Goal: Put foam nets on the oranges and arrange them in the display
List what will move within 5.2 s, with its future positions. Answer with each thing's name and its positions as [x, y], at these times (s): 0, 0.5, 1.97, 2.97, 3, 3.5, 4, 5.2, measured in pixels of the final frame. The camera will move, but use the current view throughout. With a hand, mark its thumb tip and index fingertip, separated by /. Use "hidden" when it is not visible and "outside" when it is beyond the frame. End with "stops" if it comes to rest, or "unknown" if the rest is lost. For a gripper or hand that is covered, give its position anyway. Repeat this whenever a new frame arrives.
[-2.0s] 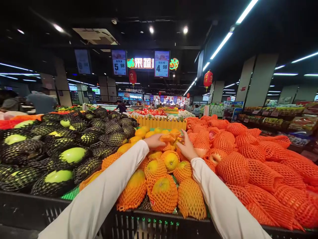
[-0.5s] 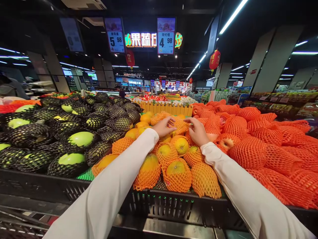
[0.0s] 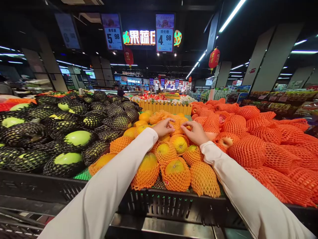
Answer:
orange foam net sleeve: [176, 125] [175, 125] [186, 119] [190, 117] [190, 116] [191, 117] [184, 120] [175, 127]
orange: [164, 137] [164, 137] [164, 137] [165, 136] [165, 136] [167, 126] [169, 114] [176, 123]
left hand: [175, 131]/[176, 124] [176, 121]/[174, 113] [168, 127]/[169, 124] [168, 146]/[168, 132] [168, 146]/[168, 132] [170, 134]/[169, 120] [168, 110]/[165, 111] unknown
right hand: [182, 127]/[181, 129] [180, 125]/[182, 130] [182, 125]/[181, 121] [188, 125]/[188, 121] [188, 125]/[188, 121] [190, 125]/[189, 120] [183, 130]/[184, 123] [178, 132]/[177, 117]

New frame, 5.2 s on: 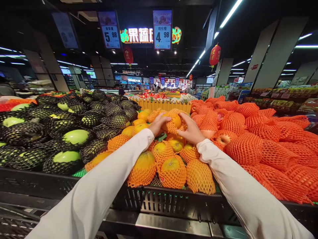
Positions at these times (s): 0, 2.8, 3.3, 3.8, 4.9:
orange foam net sleeve: [172, 125] [174, 128] [165, 120] [174, 125] [178, 122]
orange: [173, 121] [174, 126] [165, 117] [175, 123] [178, 121]
right hand: [174, 130]/[174, 115] [182, 115]/[182, 120] [173, 129]/[176, 129] [170, 136]/[175, 114] [175, 130]/[180, 110]

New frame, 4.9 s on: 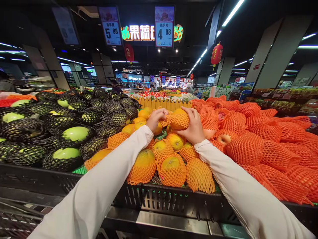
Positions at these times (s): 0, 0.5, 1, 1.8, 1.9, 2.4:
orange foam net sleeve: [178, 121] [179, 120] [183, 118] [176, 123] [175, 121] [165, 125]
orange: [179, 119] [180, 120] [184, 118] [176, 122] [175, 121] [165, 123]
left hand: [166, 118]/[165, 117] [172, 117]/[167, 110] [174, 127]/[174, 125] [178, 136]/[180, 114] [176, 132]/[176, 112] [161, 134]/[170, 119]

